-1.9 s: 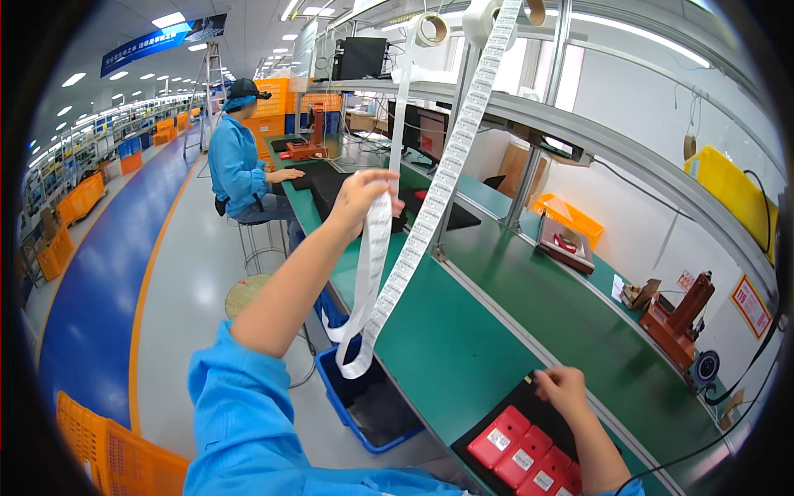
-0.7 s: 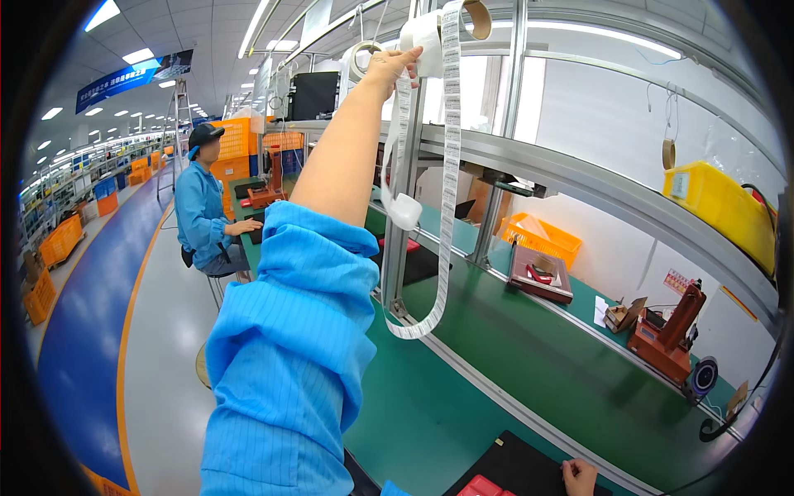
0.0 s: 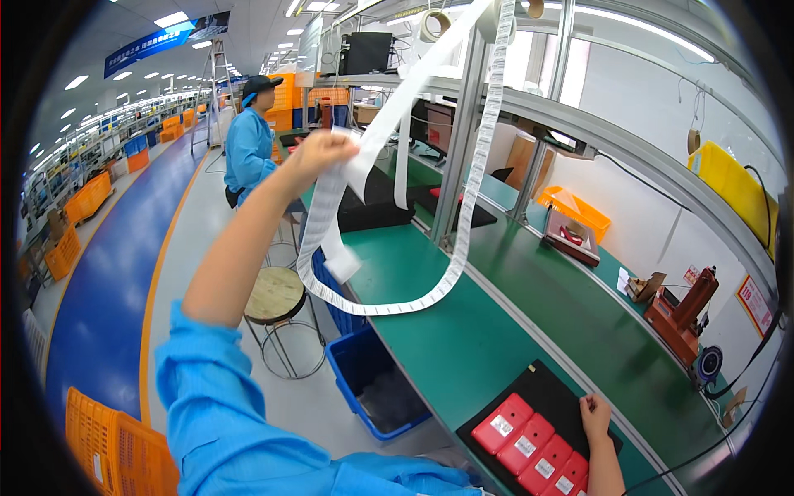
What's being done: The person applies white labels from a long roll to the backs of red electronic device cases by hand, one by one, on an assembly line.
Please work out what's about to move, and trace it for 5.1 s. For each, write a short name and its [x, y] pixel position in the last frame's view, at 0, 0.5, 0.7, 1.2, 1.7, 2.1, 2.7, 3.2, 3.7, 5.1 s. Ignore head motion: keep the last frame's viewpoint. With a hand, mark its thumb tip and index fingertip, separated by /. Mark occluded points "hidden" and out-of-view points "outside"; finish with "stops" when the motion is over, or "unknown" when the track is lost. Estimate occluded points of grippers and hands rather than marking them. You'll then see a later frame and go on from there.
printed barcode label strip: [454, 270] [353, 312] [280, 447] [256, 439] [370, 314] [408, 303] [426, 282] [428, 285] [423, 303] [382, 335]
plain glossy white sticker strip: [409, 93] [395, 319] [365, 322] [340, 353] [288, 414] [326, 427] [405, 366] [409, 395] [299, 388] [265, 405]
left hand: [355, 155]/[352, 163] [300, 481]/[296, 479] [284, 478]/[276, 475] [249, 471]/[254, 468] [260, 407]/[285, 399] [291, 421]/[310, 424] [328, 365]/[337, 345] [384, 382]/[398, 353] [235, 360]/[232, 331] [208, 345]/[225, 333]
right hand: [582, 399]/[584, 401] [406, 344]/[393, 310] [356, 345]/[312, 331] [333, 363]/[311, 341] [328, 403]/[327, 348] [352, 407]/[338, 406] [429, 349]/[418, 357] [428, 367]/[410, 381] [422, 347]/[413, 345] [347, 359]/[348, 352]

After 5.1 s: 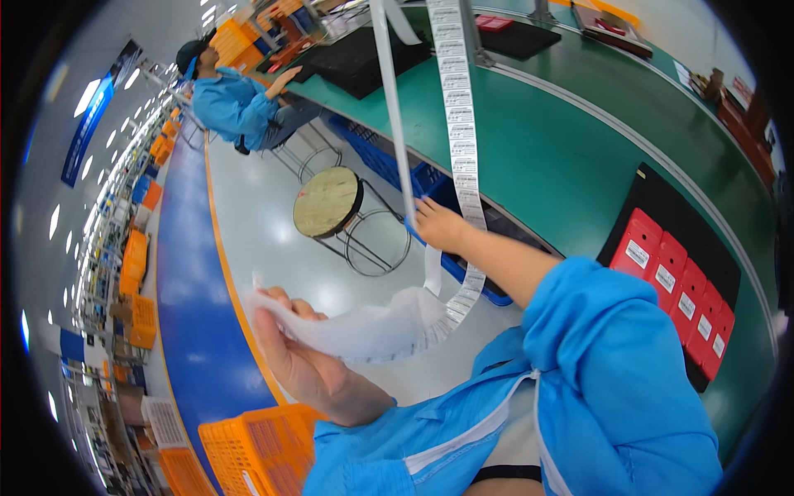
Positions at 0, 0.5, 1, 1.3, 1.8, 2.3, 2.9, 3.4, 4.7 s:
printed barcode label strip: [466, 180] [525, 185] [469, 137] [508, 126] [577, 84] [628, 87] [665, 129] [671, 148] [650, 127]
plain glossy white sticker strip: [366, 327] [376, 236] [545, 257] [613, 303] [659, 308] [673, 321] [673, 319] [673, 304] [672, 314]
left hand: [254, 311]/[266, 283] [245, 209]/[252, 191] [540, 242]/[541, 234] [623, 283]/[621, 288] [665, 291]/[668, 297] [675, 325]/[677, 324] [674, 330]/[680, 317] [675, 312]/[679, 302] [677, 303]/[673, 313]
right hand: [434, 228]/[433, 220] [483, 254]/[486, 251] [585, 279]/[581, 262] [648, 286]/[645, 272] [670, 315]/[680, 296] [688, 328]/[696, 322] [706, 347]/[707, 348] [703, 349]/[704, 352] [700, 350]/[712, 365]

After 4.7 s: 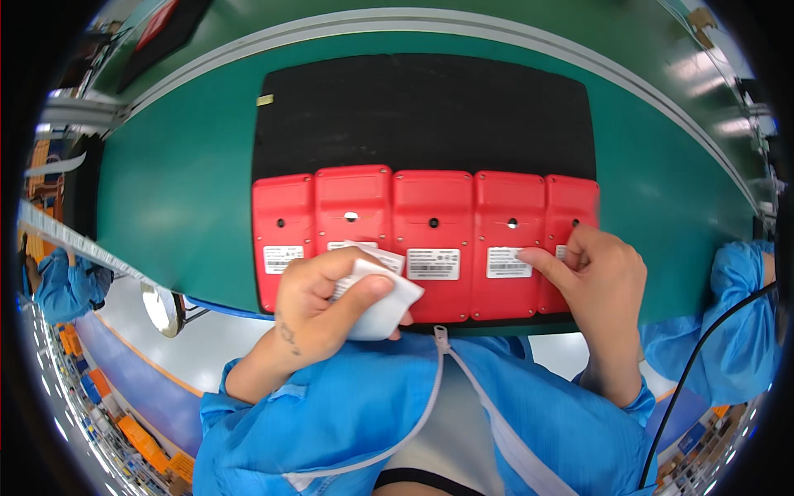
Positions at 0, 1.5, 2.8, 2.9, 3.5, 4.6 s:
printed barcode label strip: [81, 244] [96, 227] [82, 265] [80, 267] [64, 249] [101, 182]
plain glossy white sticker strip: [382, 301] [355, 294] [386, 295] [384, 297] [261, 335] [256, 256]
black foam mat with five red cases: [428, 186] [428, 186] [433, 179] [430, 179] [497, 163] [497, 163]
black foam mat with two red cases: [167, 31] [167, 31] [167, 31] [167, 31] [167, 31] outside
left hand: [383, 279]/[398, 284] [352, 301]/[364, 281] [379, 301]/[396, 282] [382, 302]/[398, 282] [257, 343]/[274, 323] [256, 250]/[261, 234]
right hand: [533, 257]/[573, 271] [581, 257]/[583, 259] [573, 232]/[597, 250] [573, 225]/[597, 243] [342, 259]/[352, 241] [262, 13]/outside

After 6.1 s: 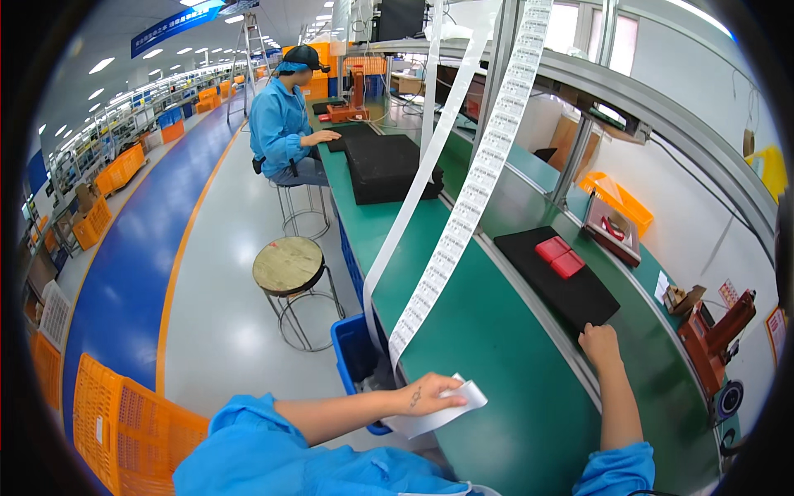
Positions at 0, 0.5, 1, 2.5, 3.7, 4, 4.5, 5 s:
printed barcode label strip: [462, 223] [450, 254] [437, 285] [473, 277] [474, 306] [448, 281] [462, 278] [476, 291]
plain glossy white sticker strip: [444, 409] [453, 431] [464, 434] [497, 458] [475, 436] [497, 436] [499, 464] [509, 426]
black foam mat with two red cases: [558, 275] [541, 426] [534, 463] [541, 460] stops
left hand: [465, 402]/[470, 397] [478, 428]/[485, 425] [486, 431]/[481, 433] [506, 457]/[512, 454] [459, 473]/[474, 477] [491, 466]/[485, 470] [481, 490]/[489, 485] [496, 456]/[500, 451]
right hand: [584, 337]/[590, 336] outside outside outside/[578, 472] [477, 460]/[485, 461] [524, 471]/[528, 459] [537, 485]/[545, 481] [529, 483]/[530, 484]

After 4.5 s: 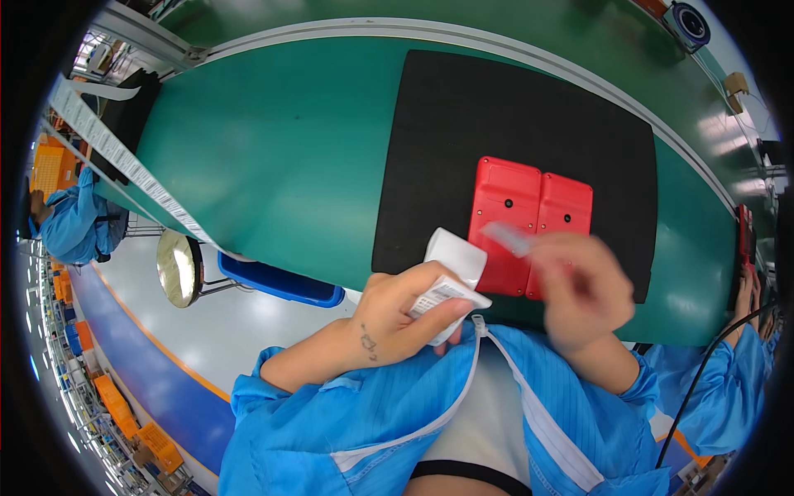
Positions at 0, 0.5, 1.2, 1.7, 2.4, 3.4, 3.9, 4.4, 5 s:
printed barcode label strip: [134, 169] [146, 160] [153, 146] [149, 148] [151, 153] [132, 159] [159, 134] [167, 124] [173, 120]
plain glossy white sticker strip: [457, 257] [416, 198] [419, 193] [418, 194] [421, 194] [498, 267] [467, 217] stops
left hand: [466, 314]/[472, 295] [437, 258]/[439, 240] [424, 241]/[434, 231] [422, 240]/[433, 231] [425, 239]/[435, 230] [495, 312]/[502, 291] [468, 276]/[477, 258] [464, 270]/[470, 253] [462, 272]/[471, 263]
right hand: [536, 255]/[543, 247] [526, 239]/[530, 239] unknown

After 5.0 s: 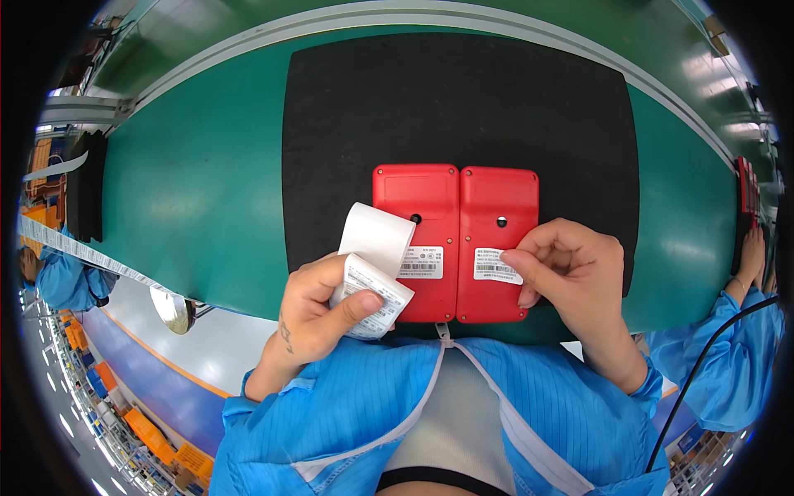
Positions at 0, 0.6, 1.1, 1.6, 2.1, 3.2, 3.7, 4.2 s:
printed barcode label strip: [81, 250] [78, 272] [87, 287] [92, 289] [78, 282] [82, 261] stops
plain glossy white sticker strip: [376, 236] [387, 254] [392, 330] [379, 346] [382, 343] [363, 320] [361, 317] [383, 317]
left hand: [374, 300]/[390, 283] [377, 317]/[406, 309] [196, 339]/[207, 299] [375, 351]/[381, 327] [393, 321]/[404, 305] [369, 305]/[376, 289] [357, 293]/[372, 281] [385, 291]/[398, 289]
right hand: [513, 255]/[520, 258] [506, 256]/[546, 266] [412, 321]/[426, 320] [398, 338]/[411, 340] [417, 327]/[422, 319] [518, 246]/[525, 245] [515, 248]/[525, 252] [482, 271]/[509, 265]

